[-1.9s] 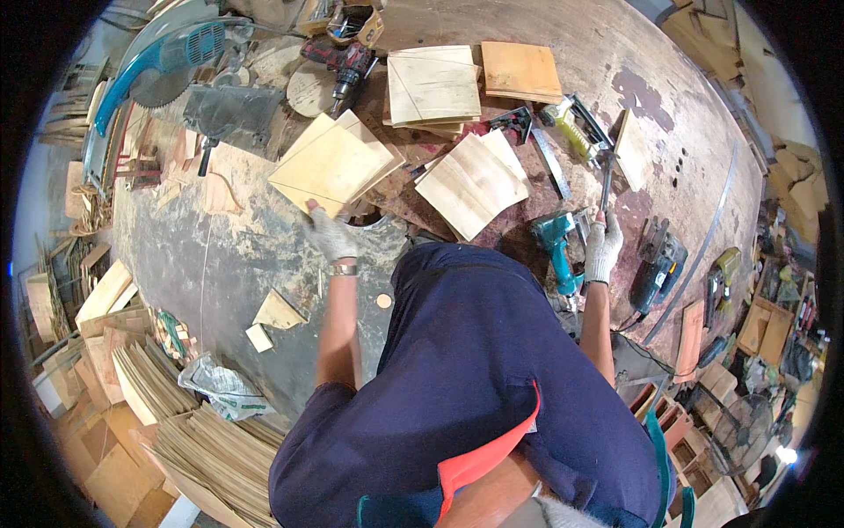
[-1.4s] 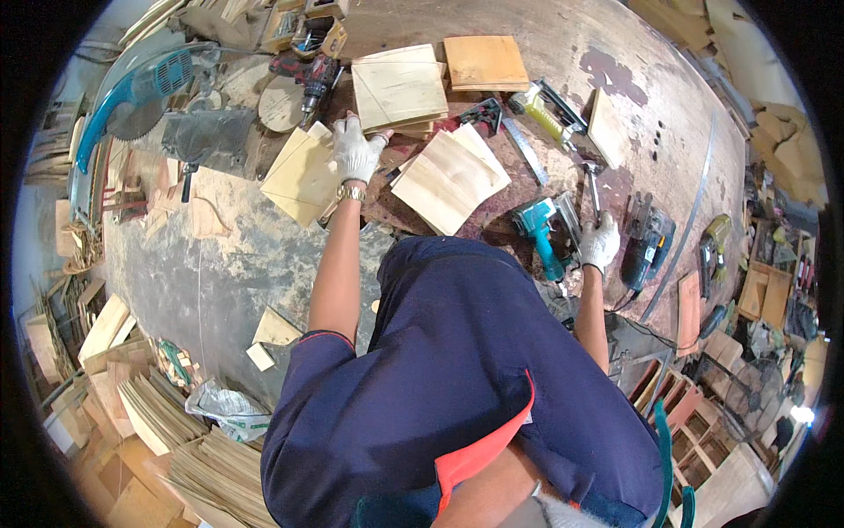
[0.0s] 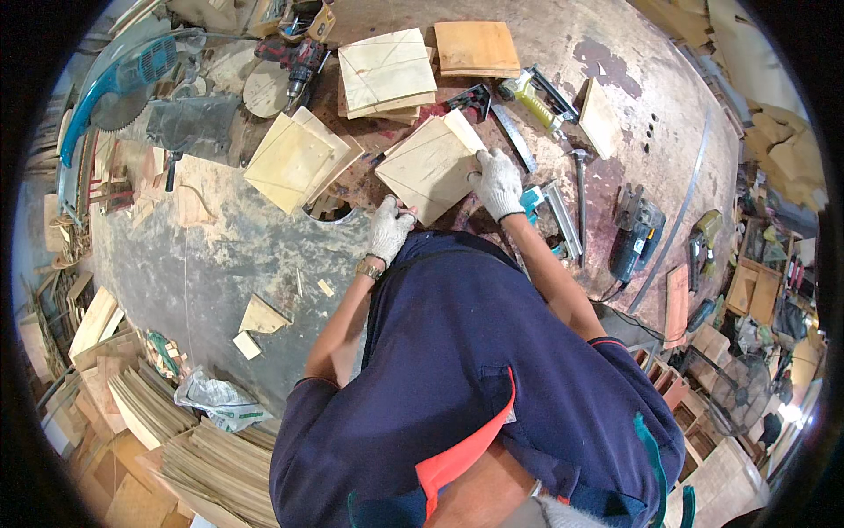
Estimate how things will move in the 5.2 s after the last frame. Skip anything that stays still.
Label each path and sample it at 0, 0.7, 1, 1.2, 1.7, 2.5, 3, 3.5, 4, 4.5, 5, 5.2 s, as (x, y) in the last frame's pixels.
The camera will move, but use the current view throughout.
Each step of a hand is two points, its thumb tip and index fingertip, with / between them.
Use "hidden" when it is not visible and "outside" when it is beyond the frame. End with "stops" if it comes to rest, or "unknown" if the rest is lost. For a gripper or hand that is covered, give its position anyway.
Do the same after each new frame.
teal nail gun: (549, 214) (549, 214) (549, 214) (549, 214) (549, 214) (549, 214) (538, 214) (489, 174) (482, 178) (496, 177) (531, 211) (529, 215)
left hand: (415, 207)/(402, 209) (396, 223)/(395, 194) (393, 217)/(391, 196) (392, 217)/(390, 198) (394, 219)/(390, 199) (396, 194)/(381, 194) (405, 199)/(385, 173) (406, 199)/(368, 169) (408, 202)/(375, 171) (407, 201)/(381, 185) (420, 192)/(411, 192) (414, 188)/(413, 187)
right hand: (473, 176)/(479, 162) (475, 203)/(475, 190) (471, 201)/(474, 193) (471, 200)/(473, 195) (471, 202)/(472, 195) (478, 176)/(486, 161) (523, 235)/(541, 214) (491, 173)/(504, 149) (482, 182)/(493, 160) (495, 181)/(511, 160) (533, 208)/(548, 193) (576, 196)/(590, 195)

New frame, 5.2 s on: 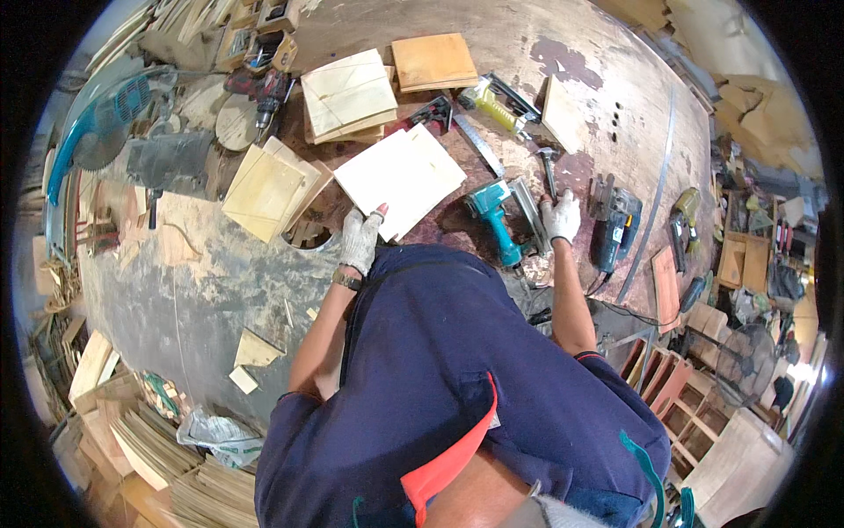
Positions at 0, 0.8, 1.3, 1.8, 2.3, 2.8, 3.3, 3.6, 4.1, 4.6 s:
claw hammer: (553, 185) (420, 178) (493, 138) (417, 188) (404, 208) (392, 180) (493, 136) (551, 154) (554, 177) (549, 195)
pale plywood square with pencil lines: (397, 182) (385, 188) (395, 174) (394, 183) (396, 182) (393, 183) (385, 174) (334, 163) (266, 184) (263, 188)
left hand: (385, 205)/(385, 204) (381, 207)/(378, 212) (365, 208)/(363, 190) (363, 216)/(364, 201) (362, 217)/(367, 190) (364, 213)/(365, 193) (358, 220)/(354, 198) (327, 212)/(321, 224) (253, 223)/(257, 222) (331, 131)/(317, 133)
right hand: (549, 196)/(563, 193) (432, 203)/(439, 195) (491, 169)/(490, 171) (442, 213)/(439, 202) (433, 228)/(426, 210) (419, 199)/(420, 194) (498, 161)/(496, 163) (552, 174)/(551, 175) (552, 200)/(562, 195) (424, 131)/(425, 120)

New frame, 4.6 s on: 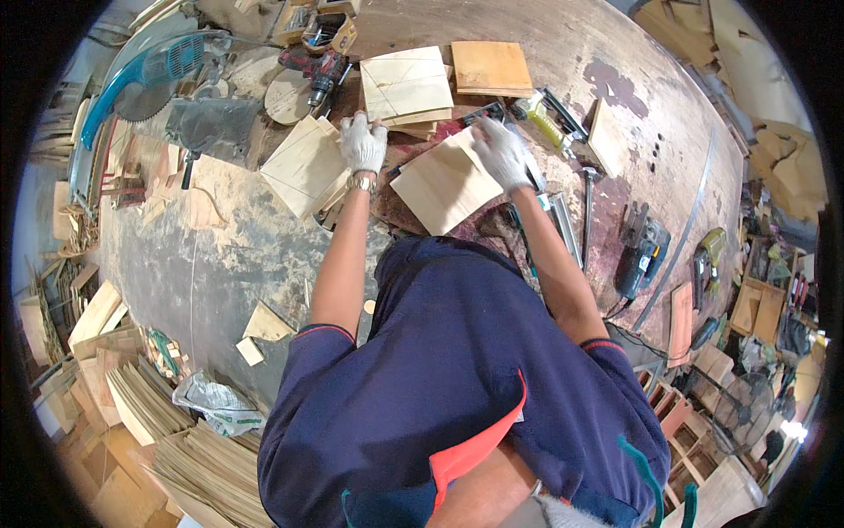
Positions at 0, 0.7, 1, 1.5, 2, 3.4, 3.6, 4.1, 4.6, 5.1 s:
teal nail gun: (554, 227) (554, 227) (554, 227) (554, 227) (554, 227) (554, 227) (554, 227) (554, 227) (539, 220) (520, 199)
pale plywood square with pencil lines: (406, 83) (436, 182) (433, 178) (430, 189) stops
left hand: (381, 121)/(367, 121) (415, 230)/(406, 233) (413, 220)/(401, 222) (401, 234)/(390, 223) (402, 232)/(390, 225) (393, 190)/(384, 186) (395, 192)/(385, 185) (396, 191)/(385, 181) (408, 217)/(387, 215) (415, 214)/(394, 207)
right hand: (474, 135)/(475, 124) (490, 188)/(494, 179) (478, 211)/(484, 195) (474, 226)/(477, 217) (476, 221)/(481, 213) (461, 178)/(466, 169) (463, 177)/(467, 170) (464, 175)/(465, 169) (522, 244)/(540, 228) (523, 210)/(539, 192)

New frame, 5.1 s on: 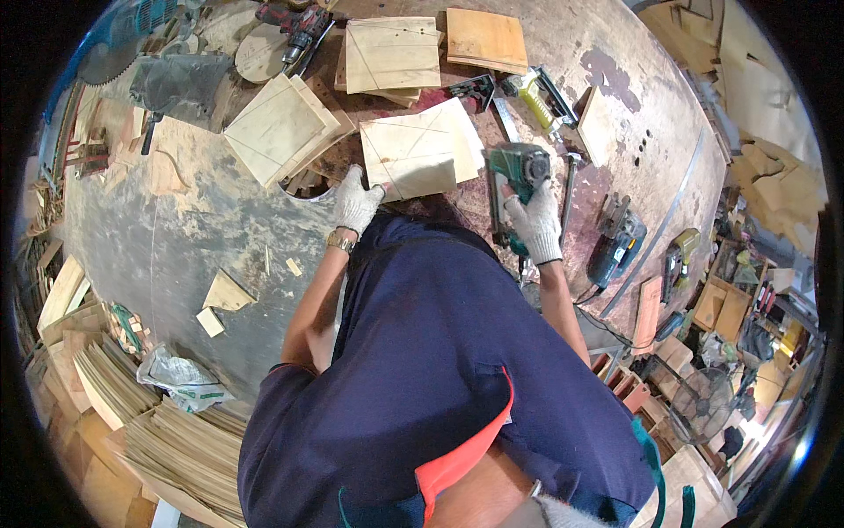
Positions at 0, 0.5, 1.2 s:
teal nail gun: (514, 185) (467, 162) (468, 179)
right hand: (505, 189)/(523, 171) (461, 171)/(472, 156) (467, 192)/(477, 171)

